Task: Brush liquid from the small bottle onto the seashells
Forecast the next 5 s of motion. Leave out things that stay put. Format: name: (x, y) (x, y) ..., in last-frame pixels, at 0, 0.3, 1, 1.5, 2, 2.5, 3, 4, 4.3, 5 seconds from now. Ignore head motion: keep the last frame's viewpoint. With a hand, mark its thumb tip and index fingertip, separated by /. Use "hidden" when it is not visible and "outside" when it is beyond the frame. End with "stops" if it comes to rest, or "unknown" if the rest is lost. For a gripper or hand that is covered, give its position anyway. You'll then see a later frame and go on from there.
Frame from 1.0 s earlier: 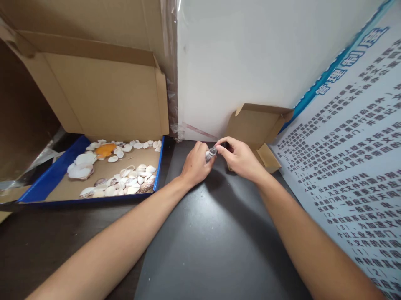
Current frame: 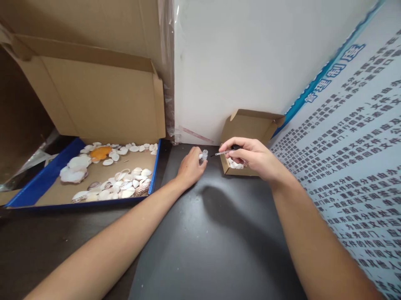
small translucent bottle: (204, 156) (204, 155) (210, 160) (213, 162) (210, 160) (204, 155) (202, 156) stops
small brush with black cap handle: (227, 152) (226, 153) (226, 152) (223, 156) (230, 150) (228, 153) (227, 154) (204, 207) (203, 211) (204, 213)
small white seashell: (200, 156) (200, 155) hidden hidden hidden (200, 155) (198, 154) (186, 204) (186, 210) (184, 211)
left hand: (205, 160)/(203, 159) (205, 160)/(203, 158) (210, 163)/(210, 162) (210, 166)/(213, 165) (209, 164)/(209, 163) (204, 160)/(202, 158) (204, 161)/(200, 158) (191, 206)/(185, 211) (191, 212)/(184, 216) (191, 214)/(183, 217)
right hand: (228, 154)/(221, 153) (229, 156)/(222, 157) (228, 154)/(221, 158) (224, 160)/(219, 156) (233, 151)/(230, 149) (229, 151)/(229, 149) (229, 152)/(227, 155) (204, 208)/(198, 210) (205, 212)/(197, 210) (205, 215)/(199, 216)

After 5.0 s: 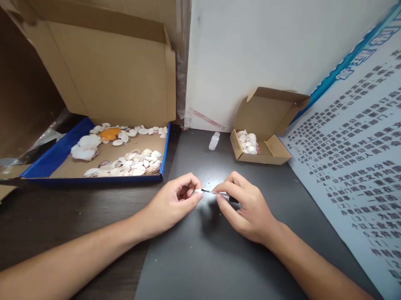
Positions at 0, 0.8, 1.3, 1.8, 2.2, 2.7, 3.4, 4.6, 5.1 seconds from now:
left hand: (206, 193)/(197, 197) (207, 194)/(198, 198) (207, 195)/(198, 199) (206, 196)/(199, 200) (206, 196)/(198, 200) (208, 203)/(201, 203) (208, 200)/(201, 202) (210, 199)/(201, 198) (209, 195)/(202, 200)
right hand: (221, 196)/(214, 197) (222, 196)/(218, 200) (222, 197)/(220, 201) (221, 198)/(218, 202) (223, 195)/(221, 200) (220, 201)/(217, 207) (221, 197)/(221, 207) (223, 194)/(223, 203) (223, 191)/(222, 199)

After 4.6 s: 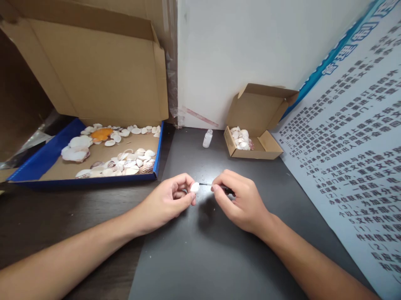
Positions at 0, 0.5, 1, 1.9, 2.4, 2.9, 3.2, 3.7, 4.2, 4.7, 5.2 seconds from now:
small brush with black cap handle: (217, 187) (217, 185) (213, 192) (214, 191) (214, 193) (217, 187) (214, 190) (216, 183) (218, 191) (214, 194) (218, 186)
right hand: (215, 188)/(215, 197) (215, 186)/(215, 194) (214, 189)/(212, 197) (214, 189)/(211, 196) (214, 190)/(212, 197) (215, 188)/(213, 194) (213, 192)/(209, 195) (216, 187)/(213, 191) (216, 190)/(215, 196) (211, 195)/(210, 200) (217, 188)/(217, 194)

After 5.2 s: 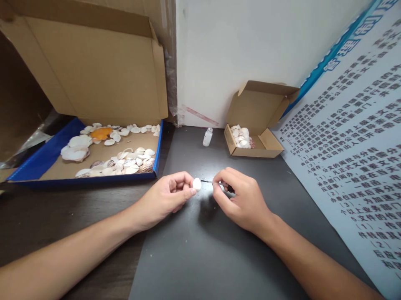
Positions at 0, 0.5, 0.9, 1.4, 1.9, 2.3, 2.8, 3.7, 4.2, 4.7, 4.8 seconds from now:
left hand: (204, 188)/(193, 192) (202, 189)/(192, 193) (204, 190)/(192, 192) (202, 191)/(192, 195) (203, 191)/(192, 194) (204, 191)/(192, 194) (202, 190)/(194, 193) (199, 182)/(193, 190) stops
right hand: (217, 187)/(217, 193) (213, 192)/(211, 197) (215, 189)/(215, 195) (213, 191)/(211, 197) (214, 189)/(214, 195) (216, 188)/(215, 194) (213, 193)/(211, 199) (212, 190)/(210, 195) (211, 188)/(208, 192) (210, 189)/(208, 192) (208, 189)/(207, 192)

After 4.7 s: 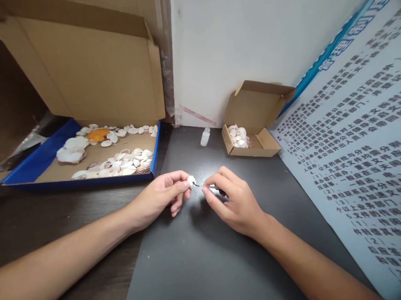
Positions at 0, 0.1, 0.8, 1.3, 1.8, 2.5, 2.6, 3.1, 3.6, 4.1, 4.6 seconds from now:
left hand: (196, 181)/(192, 188) (197, 182)/(192, 187) (199, 185)/(193, 189) (198, 187)/(192, 190) (199, 190)/(186, 194) (200, 193)/(187, 197) (200, 192)/(187, 197) (198, 190)/(185, 194) stops
right hand: (207, 189)/(205, 192) (205, 189)/(204, 192) (207, 188)/(207, 193) (208, 188)/(208, 193) (207, 192)/(208, 198) (206, 192)/(207, 198) (206, 192)/(207, 198) (207, 191)/(208, 197) (209, 189)/(210, 196) (207, 192)/(209, 200) (207, 193)/(209, 201)

